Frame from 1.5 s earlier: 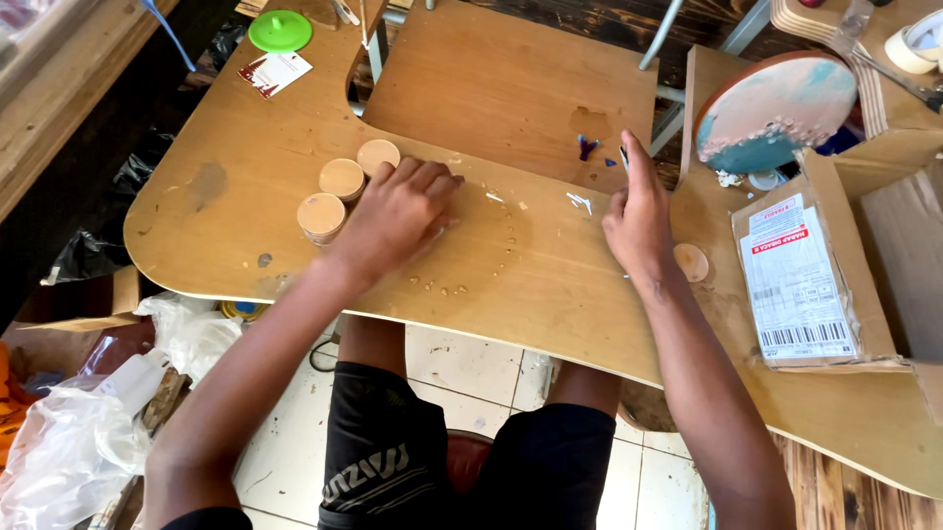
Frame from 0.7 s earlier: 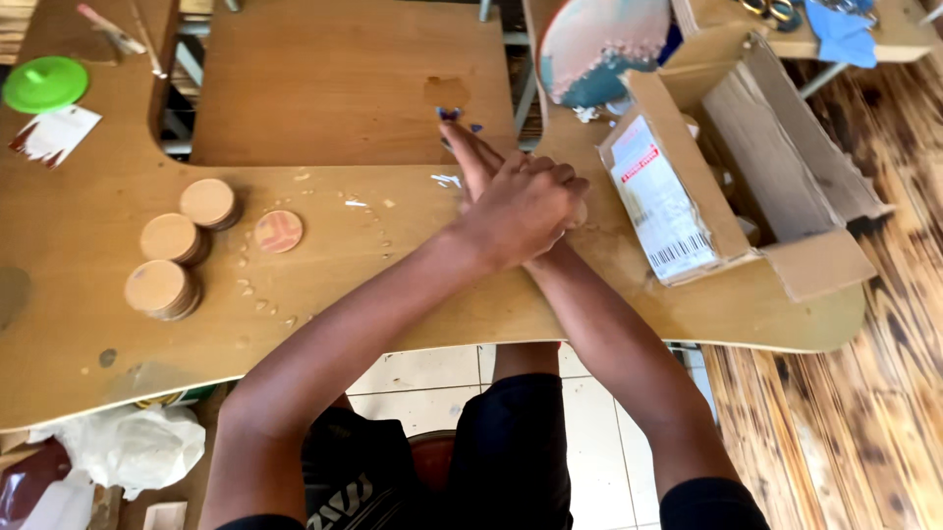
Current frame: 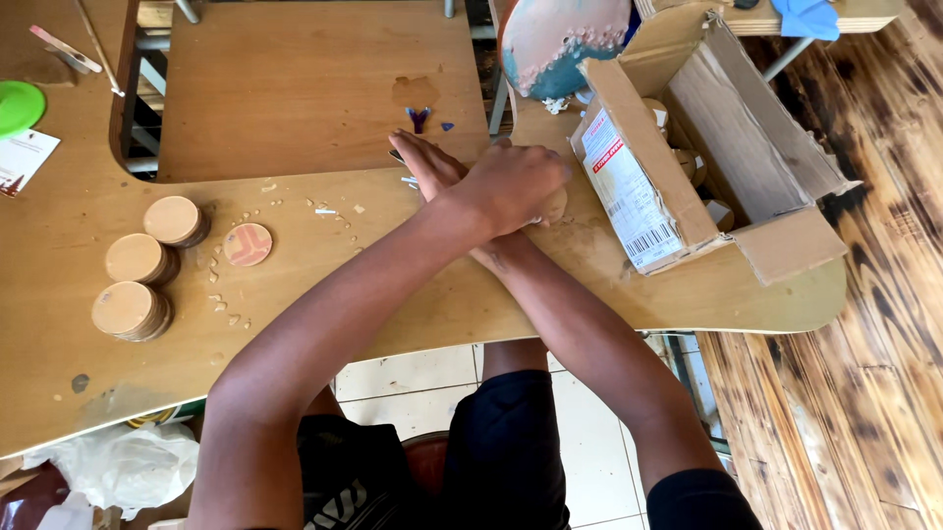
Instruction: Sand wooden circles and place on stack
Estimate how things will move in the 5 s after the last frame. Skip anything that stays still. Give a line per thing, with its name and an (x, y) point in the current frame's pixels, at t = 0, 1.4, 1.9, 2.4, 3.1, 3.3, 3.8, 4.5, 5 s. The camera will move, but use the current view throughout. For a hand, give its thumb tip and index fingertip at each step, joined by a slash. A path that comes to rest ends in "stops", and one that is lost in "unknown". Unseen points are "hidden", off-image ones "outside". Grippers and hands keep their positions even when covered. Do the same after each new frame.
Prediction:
round wooden disc: (551, 205) (425, 191) (414, 203) (417, 203) (378, 182) (384, 183) (418, 168) (416, 174) (415, 179)
small gray sandpaper piece: (398, 156) (431, 138) (394, 153) (414, 150) (436, 141) (434, 142) (440, 142) (406, 166) (422, 154)
left hand: (542, 224)/(543, 187) (427, 203)/(455, 164) (422, 208)/(447, 179) (419, 210)/(447, 181) (376, 159)/(383, 184) (379, 160)/(386, 179) (431, 183)/(430, 175) (411, 176)/(418, 188) (419, 185)/(424, 195)
right hand: (400, 180)/(386, 137) (465, 235)/(451, 196) (390, 204)/(360, 141) (421, 194)/(396, 123) (450, 155)/(411, 113) (447, 155)/(407, 111) (451, 153)/(414, 108) (440, 180)/(380, 136) (452, 180)/(406, 130)

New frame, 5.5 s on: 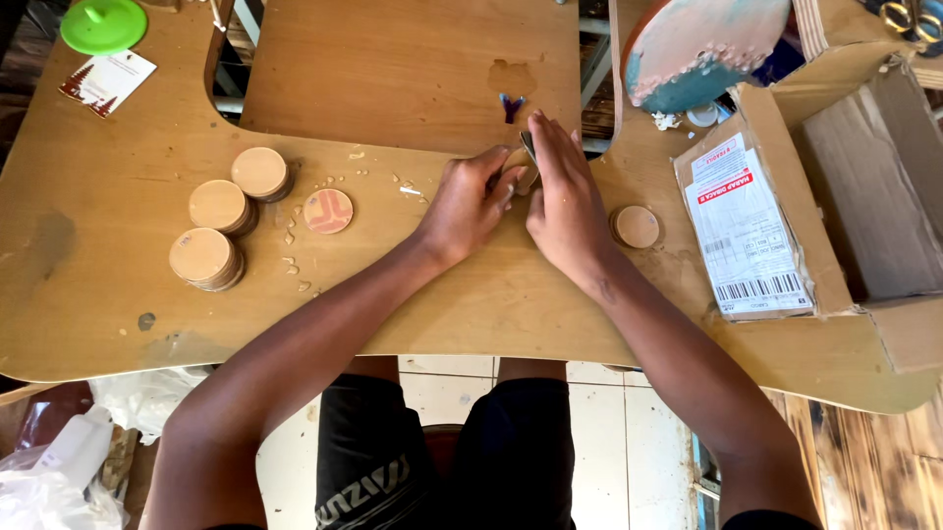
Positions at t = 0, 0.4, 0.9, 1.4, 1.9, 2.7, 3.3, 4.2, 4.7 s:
round wooden disc: (520, 172) (514, 168) (507, 163) (499, 157) (505, 160) (513, 163) hidden hidden hidden
small gray sandpaper piece: (529, 147) (516, 153) (509, 156) (513, 155) (496, 161) (528, 143) (504, 161) (494, 164) (503, 156)
left hand: (512, 173)/(513, 185) (514, 179)/(513, 192) (510, 177)/(512, 196) (510, 171)/(507, 167) (510, 179)/(505, 169) (511, 177)/(497, 179) stops
right hand: (548, 189)/(533, 119) (541, 186)/(520, 117) (538, 188)/(513, 118) (536, 193)/(512, 112) (524, 190)/(495, 124) (545, 191)/(536, 119) (525, 181)/(499, 123) (526, 193)/(495, 129) (530, 190)/(508, 125)

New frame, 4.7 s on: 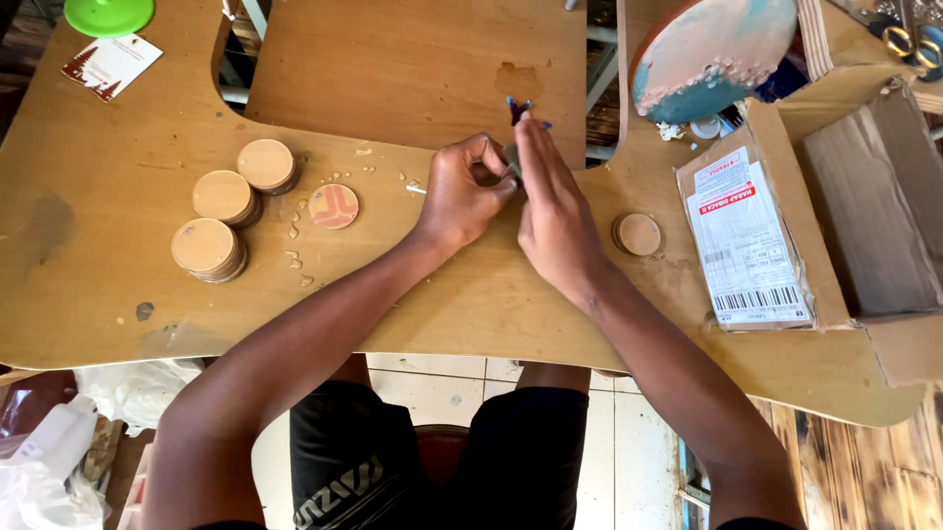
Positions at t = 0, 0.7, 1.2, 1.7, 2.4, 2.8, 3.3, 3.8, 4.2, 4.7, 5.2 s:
small gray sandpaper piece: (513, 158) (537, 142) (533, 144) (530, 146) (519, 155) (526, 150) (520, 154) (519, 154) (517, 165) (502, 170) (530, 146)
left hand: (515, 180)/(499, 174) (519, 178)/(515, 162) (530, 180)/(508, 178) (529, 179)/(510, 175) (514, 179)/(500, 177) (520, 181)/(504, 178) (514, 180)/(502, 178) (524, 179)/(507, 174) (531, 184)/(506, 177) (523, 183)/(497, 177) (536, 175)/(508, 175)
right hand: (537, 193)/(520, 127) (557, 184)/(544, 113) (558, 188)/(541, 120) (551, 192)/(538, 121) (541, 196)/(528, 123) (547, 199)/(538, 123) (544, 198)/(531, 126) (546, 187)/(526, 120) (546, 184)/(517, 127) (535, 186)/(502, 134) (549, 192)/(531, 112)

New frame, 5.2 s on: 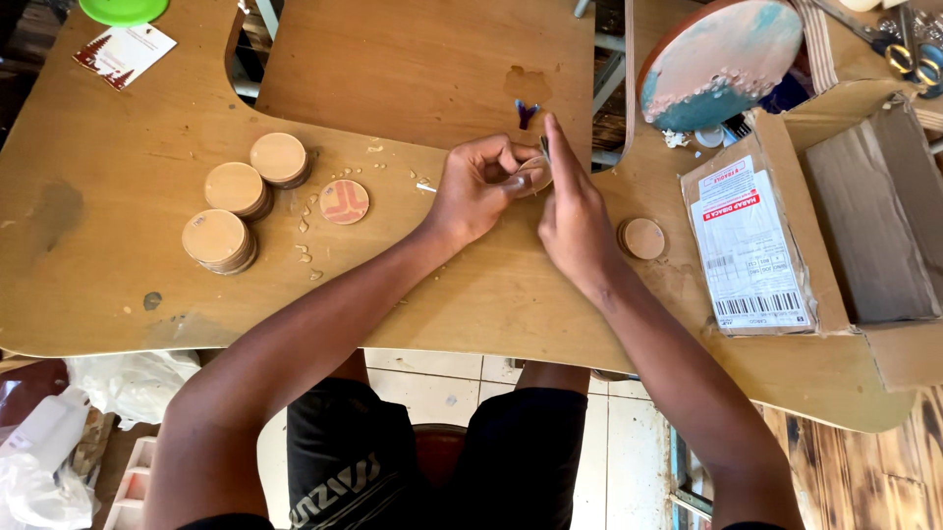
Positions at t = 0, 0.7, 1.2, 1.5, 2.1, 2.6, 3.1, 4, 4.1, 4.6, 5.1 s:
round wooden disc: (532, 175) (522, 176) (531, 160) (532, 165) (529, 166) (526, 165) (530, 164) (525, 153) (520, 159) hidden hidden
small gray sandpaper piece: (544, 149) (527, 157) (550, 139) (546, 143) (539, 148) (541, 146) (548, 145) (542, 155) (531, 160) (509, 172) (514, 162)
left hand: (548, 177)/(521, 176) (539, 176)/(518, 173) (535, 159)/(533, 143) (533, 162)/(523, 158) (533, 169)/(520, 165) (537, 168)/(521, 165) (536, 169)/(518, 165) (521, 160)/(526, 146) (520, 162)/(522, 154) (522, 175)/(509, 172) (528, 176)/(520, 171)
right hand: (560, 194)/(547, 114) (560, 186)/(536, 126) (567, 187)/(554, 116) (563, 188)/(553, 122) (557, 190)/(544, 125) (556, 195)/(548, 125) (558, 200)/(553, 131) (564, 194)/(549, 123) (557, 193)/(536, 127) (544, 192)/(511, 141) (550, 192)/(519, 132)

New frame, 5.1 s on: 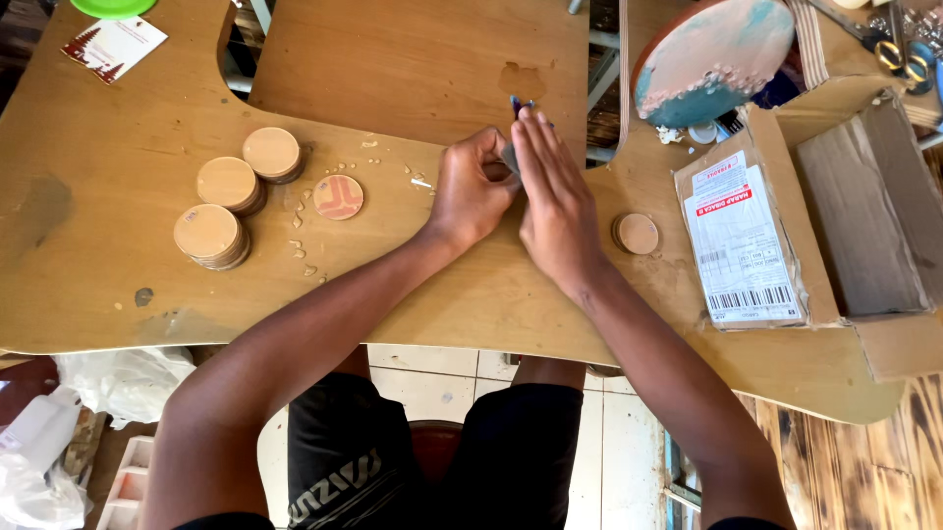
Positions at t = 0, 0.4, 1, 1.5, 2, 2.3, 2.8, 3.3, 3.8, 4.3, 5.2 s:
small gray sandpaper piece: (510, 156) (517, 159) (518, 155) (549, 135) (539, 143) (530, 145) (537, 139) (541, 145) (542, 144) (525, 150) (558, 137)
left hand: (524, 171)/(515, 165) (525, 175)/(517, 172) (518, 177)/(513, 169) (532, 160)/(512, 158) (527, 176)/(502, 179) (528, 169)/(501, 179) (533, 167)/(501, 171) (541, 159)/(523, 154) (538, 158)/(522, 158) stops
right hand: (546, 186)/(515, 126) (550, 179)/(521, 126) (548, 183)/(524, 124) (571, 190)/(563, 112) (560, 196)/(551, 116) (552, 189)/(544, 117) (563, 191)/(549, 113) (568, 177)/(541, 117) (567, 195)/(544, 121) (547, 185)/(525, 121) (565, 187)/(564, 104)

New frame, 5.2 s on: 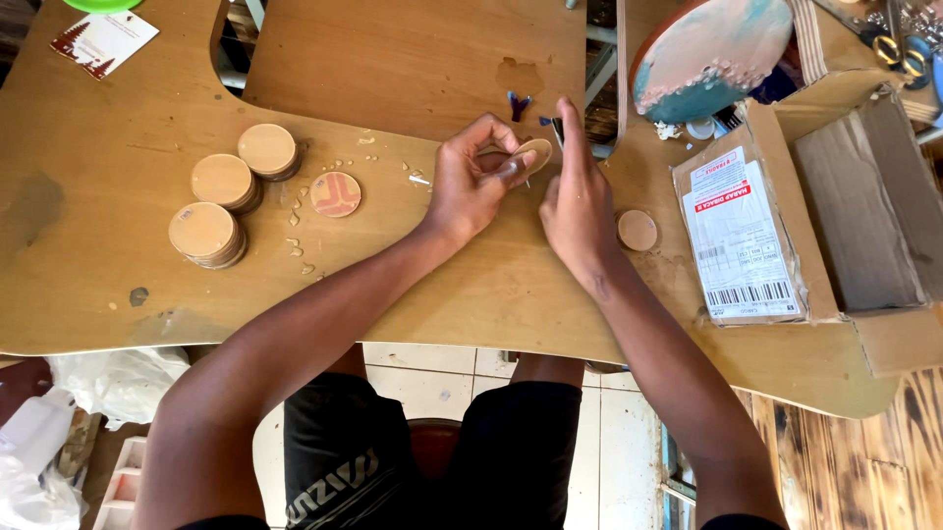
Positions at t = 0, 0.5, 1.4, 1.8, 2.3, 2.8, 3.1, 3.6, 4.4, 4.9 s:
small gray sandpaper piece: (557, 132) (554, 133) (533, 144) (529, 144) (517, 150) (561, 131) (527, 145) (533, 155) (560, 134) (567, 132)
left hand: (532, 154)/(516, 152) (537, 155)/(527, 150) (528, 168)/(513, 149) (527, 168)/(534, 164) (521, 169)/(532, 159) (542, 158)/(533, 147) (544, 178)/(529, 155) (545, 176)/(527, 147) (524, 132)/(530, 132) (533, 159)/(541, 124)
right hand: (563, 184)/(563, 100) (565, 183)/(557, 103) (554, 181)/(536, 110) (555, 184)/(536, 117) (547, 182)/(521, 117) (577, 185)/(572, 104) (566, 175)/(538, 111) (570, 172)/(536, 121) (590, 180)/(564, 102) (591, 165)/(568, 99)

